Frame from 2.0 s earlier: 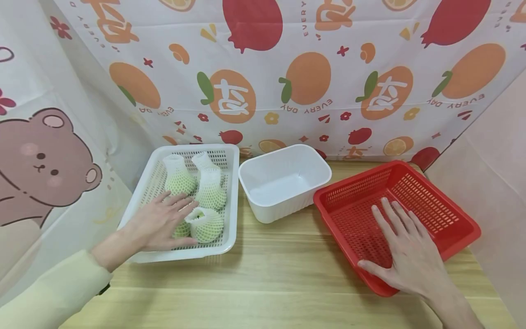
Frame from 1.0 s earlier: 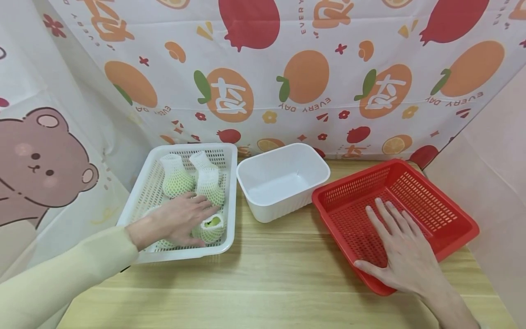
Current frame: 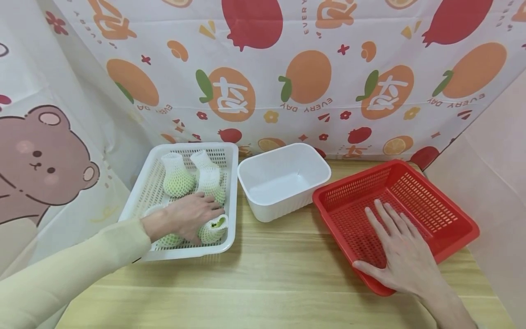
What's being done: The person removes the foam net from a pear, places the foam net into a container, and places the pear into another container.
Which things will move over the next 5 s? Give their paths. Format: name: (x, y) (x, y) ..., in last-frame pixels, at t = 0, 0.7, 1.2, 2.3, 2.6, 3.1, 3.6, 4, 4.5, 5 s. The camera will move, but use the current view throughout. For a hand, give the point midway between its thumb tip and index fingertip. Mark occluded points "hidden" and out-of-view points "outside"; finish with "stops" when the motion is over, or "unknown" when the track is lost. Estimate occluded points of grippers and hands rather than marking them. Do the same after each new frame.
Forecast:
green pear: (211, 231) (208, 228) (207, 222) (223, 225) (241, 238) (270, 262) (281, 275) (279, 282) stops
white foam net: (212, 230) (210, 227) (208, 222) (224, 225) (241, 237) (270, 262) (282, 275) stops
left hand: (198, 229) (193, 226) (192, 221) (211, 222) (227, 236) (256, 261) (269, 274) (265, 281) stops
right hand: (347, 237) (347, 238) (344, 237) (339, 237) (338, 237) (336, 239) (331, 244) (329, 246) (328, 247) (325, 249)

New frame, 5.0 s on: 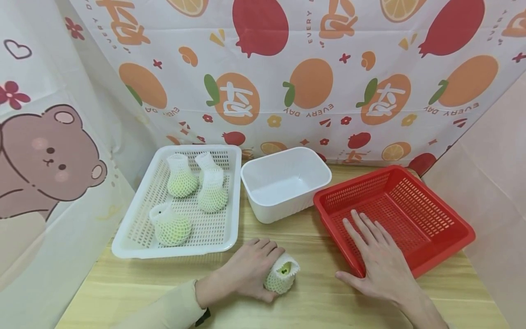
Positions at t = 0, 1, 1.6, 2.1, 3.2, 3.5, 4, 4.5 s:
green pear: (280, 276) (284, 263) (289, 257) (290, 257) (301, 267) (302, 268) (307, 267) (314, 257)
white foam net: (281, 275) (285, 263) (289, 257) (289, 257) (300, 266) (301, 267) (307, 267) (309, 257)
left hand: (267, 275) (272, 263) (276, 258) (278, 258) (285, 266) (287, 269) (278, 269) (275, 266)
right hand: (325, 248) (305, 254) (298, 256) (291, 261) (290, 266) (294, 268) (300, 270) (305, 261)

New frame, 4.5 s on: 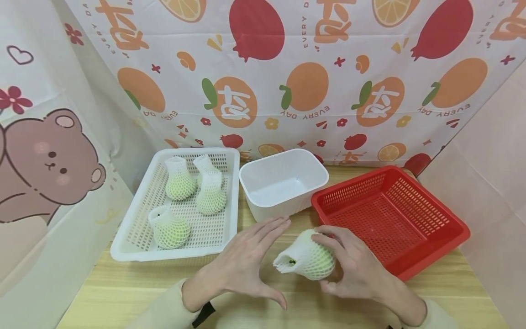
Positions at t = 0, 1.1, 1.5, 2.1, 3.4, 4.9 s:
green pear: (312, 256) (302, 253) (301, 254) (298, 254) (293, 248) (309, 243)
white foam net: (307, 256) (296, 253) (297, 254) (294, 254) (289, 247) (295, 243)
left hand: (274, 265) (288, 253) (291, 255) (287, 254) (278, 248) (282, 244)
right hand: (303, 260) (294, 258) (288, 263) (287, 260) (294, 248) (300, 245)

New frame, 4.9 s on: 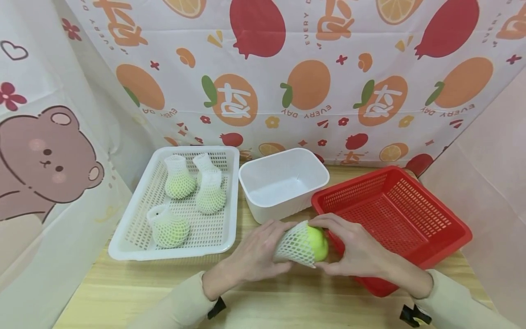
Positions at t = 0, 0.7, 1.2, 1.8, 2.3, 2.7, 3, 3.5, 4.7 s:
green pear: (309, 244) (336, 237) (355, 233) (361, 229) (363, 228) (363, 228) (363, 225) (366, 221) (367, 202)
white foam net: (295, 244) (289, 243) (285, 237) (284, 204) (285, 180) (284, 169) (285, 172) (293, 181) (293, 181)
left hand: (282, 244) (272, 244) (267, 237) (267, 206) (269, 181) (269, 172) (268, 175) (267, 176) (257, 203)
right hand: (299, 246) (326, 239) (346, 236) (353, 234) (355, 234) (355, 233) (355, 231) (357, 225) (355, 205)

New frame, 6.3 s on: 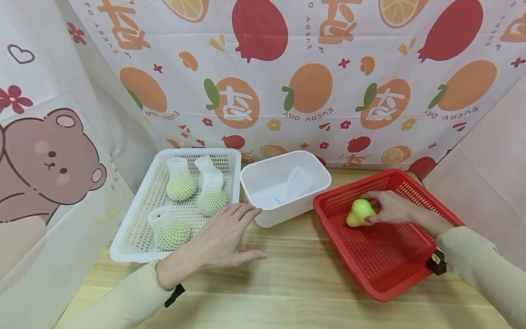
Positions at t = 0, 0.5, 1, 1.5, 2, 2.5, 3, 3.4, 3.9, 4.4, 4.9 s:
pear wrapped in foam net: (170, 230) (170, 230) (170, 230) (170, 230) (170, 230) (170, 230) (170, 230) (170, 230) (179, 227) (186, 224) (190, 223)
left hand: (249, 233) (249, 233) (231, 226) (193, 217) (167, 218) (147, 219) (145, 224) (148, 224) (162, 221) (173, 224) (175, 228)
right hand: (350, 211) (350, 211) (354, 203) (352, 209) (349, 222) (347, 236) (343, 244) stops

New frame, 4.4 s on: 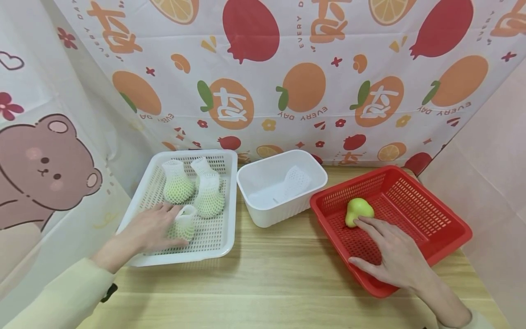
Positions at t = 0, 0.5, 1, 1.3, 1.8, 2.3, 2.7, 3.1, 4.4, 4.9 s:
pear wrapped in foam net: (182, 227) (187, 226) (188, 226) (188, 226) (189, 222) (191, 221) (203, 220) (215, 221) (264, 255) (267, 266)
left hand: (170, 227) (172, 231) (171, 232) (171, 230) (169, 228) (173, 226) (187, 224) (201, 221) (252, 254) (254, 267)
right hand: (340, 242) (340, 242) (340, 242) (340, 243) (340, 243) (337, 244) (337, 244) (335, 245) (331, 246) (328, 248)

